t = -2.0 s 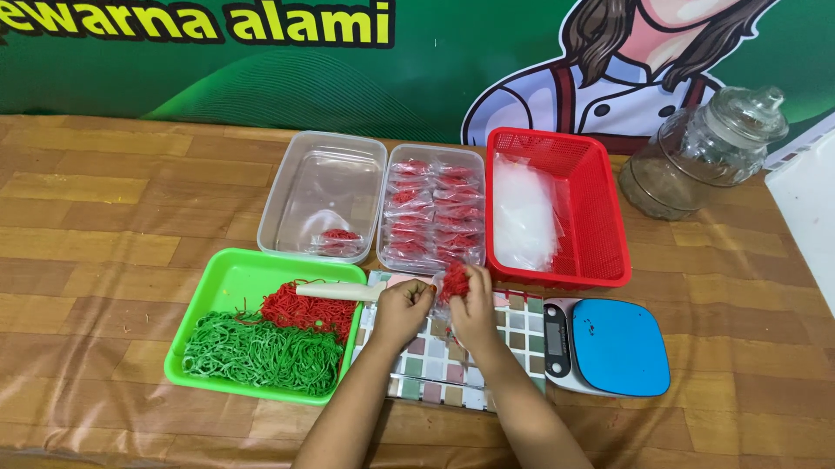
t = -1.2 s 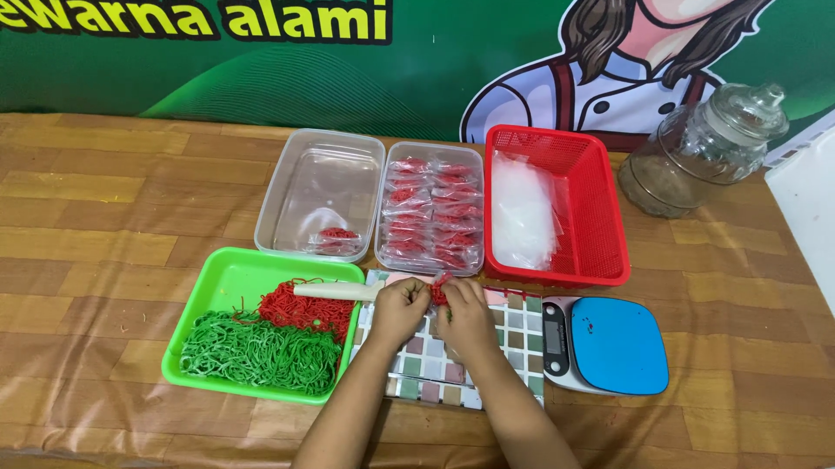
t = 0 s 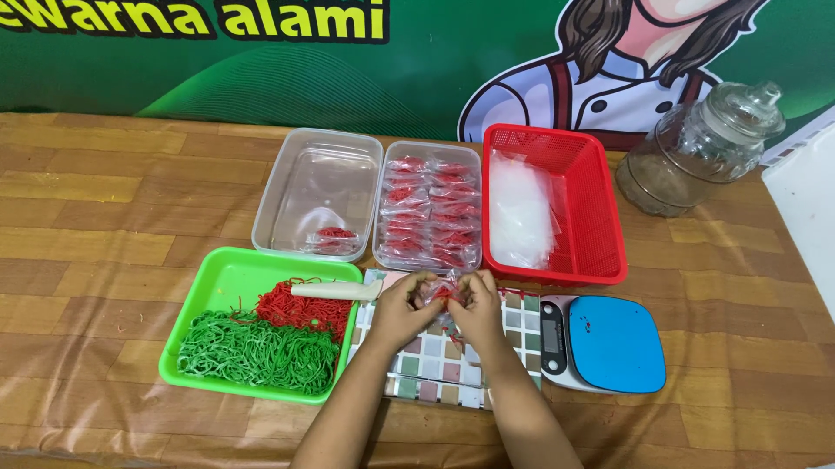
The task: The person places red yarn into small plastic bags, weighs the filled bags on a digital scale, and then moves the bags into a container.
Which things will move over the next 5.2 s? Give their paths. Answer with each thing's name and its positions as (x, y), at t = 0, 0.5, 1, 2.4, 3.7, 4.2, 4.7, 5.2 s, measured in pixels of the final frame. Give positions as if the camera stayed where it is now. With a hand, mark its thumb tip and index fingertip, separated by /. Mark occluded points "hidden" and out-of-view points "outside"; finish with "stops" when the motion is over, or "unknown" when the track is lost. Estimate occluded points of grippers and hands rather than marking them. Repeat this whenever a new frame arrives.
small clear plastic bag: (440, 297) (430, 292) (436, 292) (449, 286) (457, 294) (438, 308) (436, 315) (431, 306)
small bunch of red yarn: (442, 294) (434, 298) (436, 291) (449, 281) (470, 291) (459, 303) stops
left hand: (440, 302)/(433, 279) (429, 288)/(421, 281) (423, 291)/(420, 276) (442, 308)/(443, 291) (421, 300)/(431, 295) (433, 315)/(433, 276) (428, 300)/(426, 292) (403, 281)/(406, 273)
right hand: (454, 298)/(460, 288) (439, 303)/(436, 293) (451, 297)/(444, 284) (463, 290)/(460, 266) (473, 276)/(467, 264) (454, 288)/(448, 278) (444, 301)/(439, 292) (453, 294)/(451, 286)

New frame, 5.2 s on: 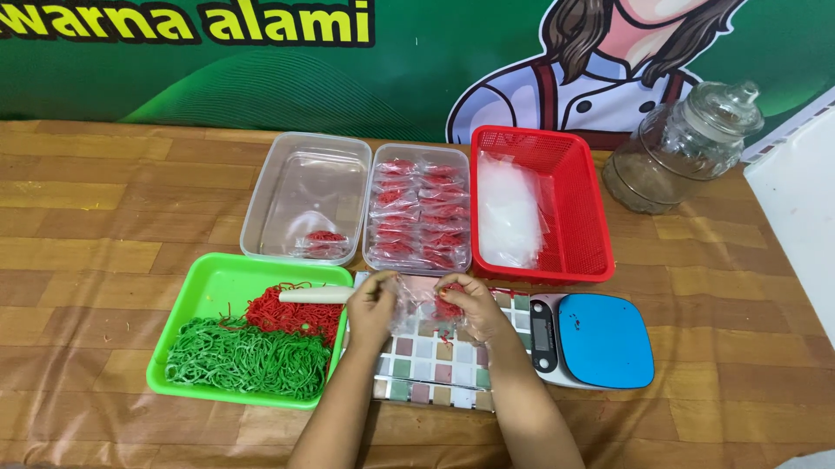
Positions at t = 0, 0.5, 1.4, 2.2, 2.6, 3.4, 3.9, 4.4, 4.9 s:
small clear plastic bag: (423, 307) (416, 289) (419, 264) (413, 279) (421, 275) (415, 270) (428, 271) (408, 270) (400, 263)
small bunch of red yarn: (447, 306) (455, 294) (445, 287) (411, 305) (413, 302) (428, 303) (437, 303) (408, 301) (409, 297)
left hand: (394, 283)/(397, 275) (359, 277)/(362, 269) (394, 279)/(411, 269) (393, 286)/(384, 269) (396, 282)/(400, 273) (392, 283)/(392, 280) (411, 293)/(409, 271) (388, 279)/(399, 273) (380, 274)/(393, 272)
right hand: (444, 295)/(442, 288) (453, 282)/(452, 276) (453, 290)/(449, 270) (428, 307)/(432, 274) (436, 294)/(438, 280) (445, 285)/(443, 280) (455, 278)/(455, 274) (428, 301)/(436, 282) (437, 292)/(439, 285)

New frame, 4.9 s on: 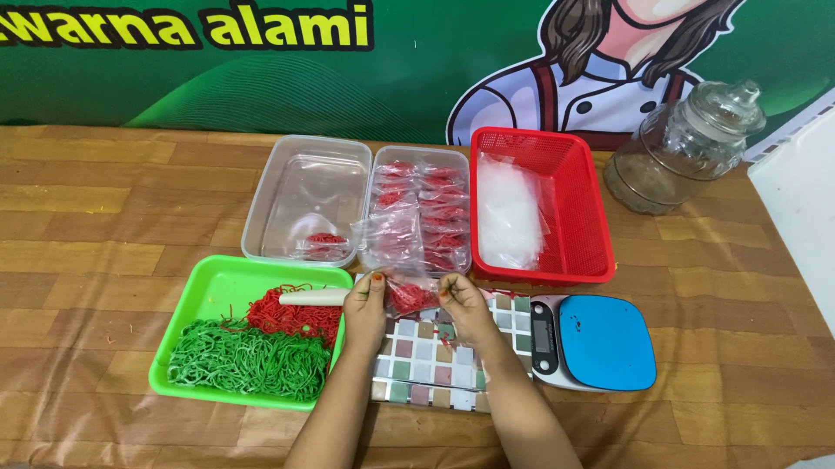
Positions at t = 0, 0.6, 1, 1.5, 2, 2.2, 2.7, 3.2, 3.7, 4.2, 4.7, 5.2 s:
small clear plastic bag: (401, 264) (428, 280) (432, 274) (423, 293) (416, 314) (415, 311) (396, 281) (441, 281) (429, 294) (433, 292) (436, 302) (428, 296)
small bunch of red yarn: (410, 298) (429, 312) (430, 309) (423, 300) (421, 317) (419, 311) (397, 282) (444, 290) (431, 298) (434, 294) (437, 303) (427, 297)
left hand: (380, 276)/(393, 274) (411, 291)/(417, 284) (415, 297)/(408, 267) (412, 297)/(412, 280) (434, 330)/(419, 280) (432, 326)/(429, 293) (406, 290)/(398, 267) (424, 306)/(430, 281) (413, 298)/(411, 291) (412, 294)/(414, 286) (419, 301)/(423, 291) (414, 296)/(418, 279)
right hand: (438, 294)/(440, 286) (457, 284)/(467, 274) (447, 290)/(463, 260) (434, 297)/(433, 281) (431, 305)/(432, 300) (432, 304)/(433, 296) (436, 300)/(435, 285) (433, 302)/(436, 277) (450, 288)/(440, 281) (433, 301)/(438, 275) (463, 279)/(444, 271) (444, 296)/(441, 281)

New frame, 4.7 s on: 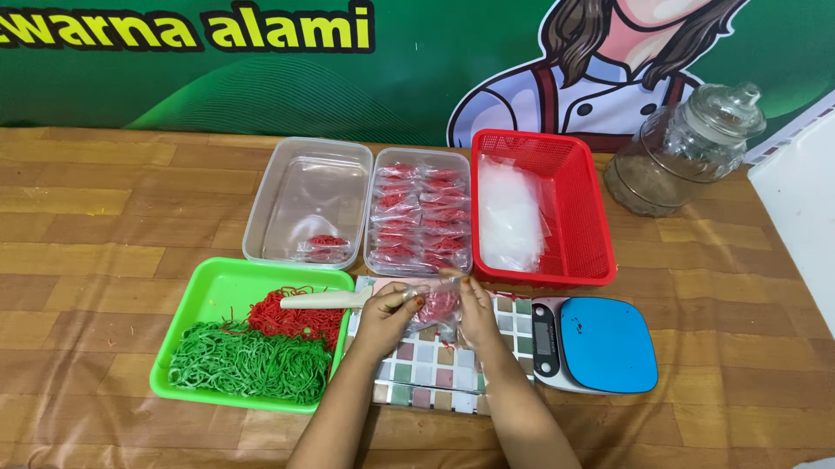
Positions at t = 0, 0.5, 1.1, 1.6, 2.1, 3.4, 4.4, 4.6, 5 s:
small clear plastic bag: (437, 304) (429, 298) (425, 294) (423, 292) (419, 302) (333, 233) stops
small bunch of red yarn: (438, 305) (428, 299) (425, 298) (426, 293) (418, 305) (338, 230) stops
loose clump of red yarn: hidden hidden hidden hidden (310, 320) (310, 320) (321, 319) (334, 313) (386, 322)
left hand: (420, 302)/(425, 292) (415, 298)/(419, 281) (412, 295)/(414, 277) (418, 305)/(406, 264) (419, 312)/(425, 290) (333, 254)/(340, 237) (322, 332)/(335, 311) (337, 322)/(344, 297) (389, 333)/(398, 295)
right hand: (464, 281)/(445, 273) (445, 298)/(442, 283) (443, 294)/(443, 272) (443, 297)/(432, 285) (437, 300)/(436, 291) (423, 305)/(422, 292) (424, 303)/(421, 290) (424, 303)/(421, 291) (416, 307)/(419, 293)

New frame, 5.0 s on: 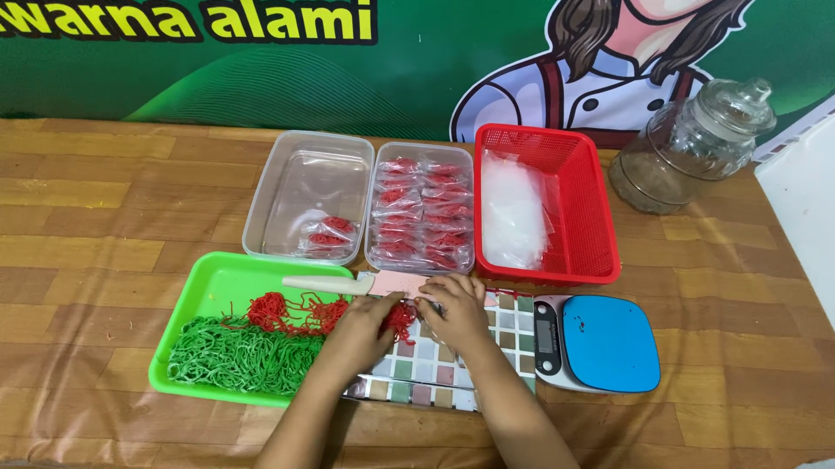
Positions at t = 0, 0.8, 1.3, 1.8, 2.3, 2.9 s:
pink knife with cream handle: (372, 284) (358, 282) (347, 286) (346, 261) (348, 315) (353, 321)
loose clump of red yarn: (389, 319) (384, 320) (384, 320) (376, 323) stops
left hand: (391, 330)/(400, 292) (324, 299)/(348, 271) (384, 294)/(385, 283) (342, 274)/(335, 277) (355, 306)/(344, 303) (358, 302)/(351, 307)
right hand: (418, 304)/(421, 291) (426, 304)/(425, 274) (435, 296)/(427, 284) (389, 354)/(377, 309) (385, 343)/(380, 317) (371, 334)/(368, 311)

